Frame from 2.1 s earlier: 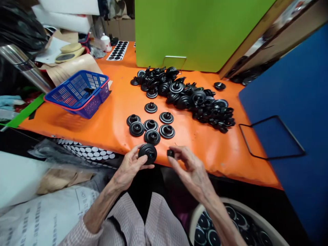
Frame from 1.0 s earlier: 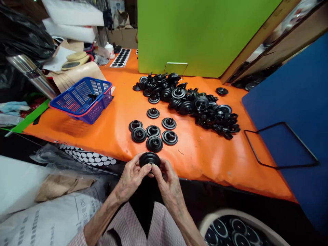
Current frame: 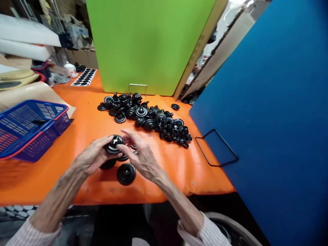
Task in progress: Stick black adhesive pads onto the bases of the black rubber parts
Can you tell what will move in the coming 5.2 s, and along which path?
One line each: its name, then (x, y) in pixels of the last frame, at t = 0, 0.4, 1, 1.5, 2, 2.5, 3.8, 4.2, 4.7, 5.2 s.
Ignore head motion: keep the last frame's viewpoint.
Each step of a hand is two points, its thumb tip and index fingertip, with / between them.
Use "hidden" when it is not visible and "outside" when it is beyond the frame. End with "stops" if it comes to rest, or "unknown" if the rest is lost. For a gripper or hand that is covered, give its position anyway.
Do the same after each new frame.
black rubber disc: (115, 144) (114, 193) (110, 199) (113, 198) (117, 197) (114, 191) (102, 197) (97, 201) (103, 197) (102, 198)
small black cap: hidden hidden (171, 165) (125, 202) hidden hidden hidden (115, 200) (109, 203) (107, 202)
left hand: (114, 137)/(118, 138) (111, 183)/(117, 181) (111, 194)/(116, 190) (115, 199)/(120, 190) (117, 205)/(118, 189) (113, 203)/(113, 185) (98, 196)/(104, 191) (93, 193)/(101, 192) (100, 197)/(109, 187) (103, 212)/(105, 191)
right hand: (125, 141)/(124, 134) (180, 143)/(182, 145) (173, 163)/(174, 163) (124, 211)/(123, 197) (124, 206)/(125, 187) (116, 201)/(119, 189) (105, 204)/(111, 182) (109, 211)/(105, 194) (106, 209)/(105, 196) (106, 206)/(110, 189)

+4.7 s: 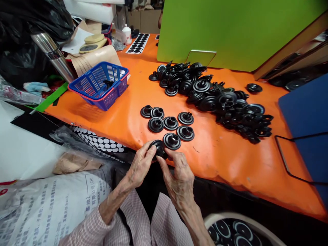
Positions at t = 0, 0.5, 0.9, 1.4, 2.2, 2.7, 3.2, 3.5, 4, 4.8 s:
black rubber disc: (157, 149) (157, 149) (157, 146) (156, 146) (155, 142) (145, 119) stops
black rubber disc: (171, 91) (171, 91) (171, 91) (171, 91) (171, 91) (169, 90) (167, 94) (163, 113) (160, 150) (163, 149)
small black cap: (163, 154) (163, 153) (162, 151) (161, 149) (158, 145) hidden hidden hidden hidden hidden
small black cap: hidden hidden hidden hidden hidden hidden hidden hidden (257, 140) (179, 154)
left hand: (158, 147)/(162, 144) (163, 156)/(161, 144) (160, 151)/(161, 142) (158, 144)/(162, 142) (155, 139)/(159, 137) (142, 115)/(143, 113) (151, 103)/(150, 104) (167, 107)/(169, 107) (161, 145)/(163, 145) (170, 147)/(169, 145)
right hand: (161, 157)/(161, 148) (164, 154)/(163, 146) (161, 151)/(161, 148) (160, 154)/(158, 145) (157, 148)/(158, 137) (170, 89)/(170, 87) (172, 90)/(174, 92) (197, 110)/(195, 109) (250, 141)/(249, 137) (178, 159)/(179, 150)

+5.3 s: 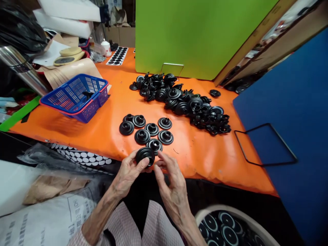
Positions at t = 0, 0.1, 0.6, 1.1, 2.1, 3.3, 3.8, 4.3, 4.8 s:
black rubber disc: (145, 157) (148, 157) (146, 154) (130, 134) (135, 145) (132, 147) (134, 153) (125, 138) (126, 137)
black rubber disc: (165, 123) (165, 123) (165, 123) (165, 123) (165, 123) (165, 123) (165, 123) (165, 123) (164, 132)
small black cap: (153, 163) (151, 164) hidden hidden hidden (132, 154) (134, 159) hidden hidden
left hand: (151, 159)/(151, 152) (151, 159)/(151, 152) (146, 154)/(145, 148) (134, 135)/(129, 128) (133, 148)/(132, 143) (128, 151)/(129, 147) (132, 159)/(133, 151) (127, 137)/(123, 133) (142, 141)/(142, 139)
right hand: (155, 166)/(156, 152) (156, 163)/(157, 151) (155, 157)/(153, 149) (165, 121)/(164, 119) (135, 149)/(138, 142) (132, 157)/(136, 144) (133, 160)/(136, 150) (160, 130)/(159, 125) (166, 131)/(163, 128)

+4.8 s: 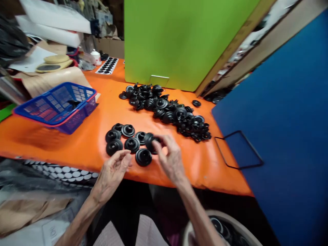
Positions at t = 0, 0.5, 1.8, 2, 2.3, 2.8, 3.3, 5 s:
black rubber disc: (152, 143) (125, 170) (132, 178) (135, 177) (134, 177) (128, 172) (127, 178) (122, 182)
left hand: (129, 154)/(131, 151) (127, 165)/(129, 164) (140, 181)/(140, 171) (139, 183)/(139, 170) (136, 182)/(136, 172) (126, 179)/(125, 169) (126, 188)/(127, 173) (127, 189)/(127, 170)
right hand: (154, 142)/(151, 139) (196, 140)/(195, 143) (143, 186)/(142, 169) (140, 181)/(140, 172) (137, 180)/(138, 173) (129, 183)/(134, 168) (127, 186)/(131, 174) (128, 187)/(130, 190)

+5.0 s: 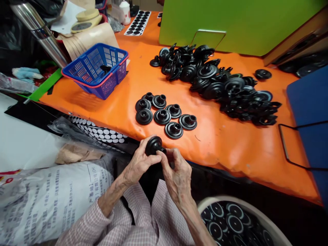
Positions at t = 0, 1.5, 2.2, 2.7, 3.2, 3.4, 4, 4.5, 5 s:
black rubber disc: (144, 116) (144, 116) (146, 105) stops
black rubber disc: (154, 146) (144, 125) (155, 119) stops
black rubber disc: hidden hidden hidden (198, 83) (206, 106) (204, 121) (183, 143) (176, 139) (178, 141)
black rubber disc: hidden hidden hidden hidden (209, 107) (201, 124) (203, 122) stops
small black cap: hidden hidden hidden hidden hidden hidden hidden (228, 137) (227, 145)
left hand: (159, 153)/(158, 137) (151, 126)/(145, 117) (150, 104)/(148, 97) (178, 101)/(179, 101) (200, 96)/(210, 100) (198, 115)/(205, 113) (184, 132)/(180, 136) (169, 131)/(173, 131) (176, 137)/(176, 136)
right hand: (160, 151)/(161, 155) (168, 136)/(172, 125) (200, 84)/(201, 77) (198, 80)/(197, 78) (205, 109)/(210, 98) (196, 124)/(204, 116) (239, 109)/(241, 107) (231, 138)/(226, 133) (238, 147)/(225, 143)

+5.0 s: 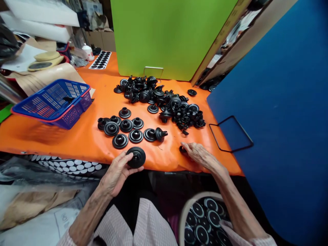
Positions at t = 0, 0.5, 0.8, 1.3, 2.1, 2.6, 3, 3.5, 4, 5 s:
black rubber disc: (135, 157) (139, 157) (140, 156) (142, 157) (134, 146) (133, 125) stops
black rubber disc: (160, 135) (160, 135) (160, 135) (160, 135) (160, 135) (163, 138) (142, 153) (139, 154) (133, 154) (131, 156)
small black cap: (183, 149) (180, 154) (149, 161) hidden hidden hidden hidden hidden hidden hidden
small black cap: (184, 133) (184, 133) (184, 133) (184, 133) (184, 133) (184, 133) (184, 133) (179, 144) (169, 147) (137, 160)
left hand: (135, 154)/(137, 153) (139, 155)/(141, 153) (144, 156)/(143, 152) (145, 161)/(144, 153) (137, 143)/(136, 137) (140, 129)/(136, 126) (143, 146)/(146, 151) (139, 151)/(143, 152) (137, 151)/(139, 149) (133, 156)/(137, 151)
right hand: (189, 149)/(182, 148) (175, 157)/(174, 151) (148, 165)/(147, 156) (148, 162)/(150, 151) (158, 146)/(158, 141) (165, 139)/(163, 138) (181, 132)/(182, 131) (180, 145)/(177, 142) (168, 152)/(164, 143) (137, 164)/(135, 154)

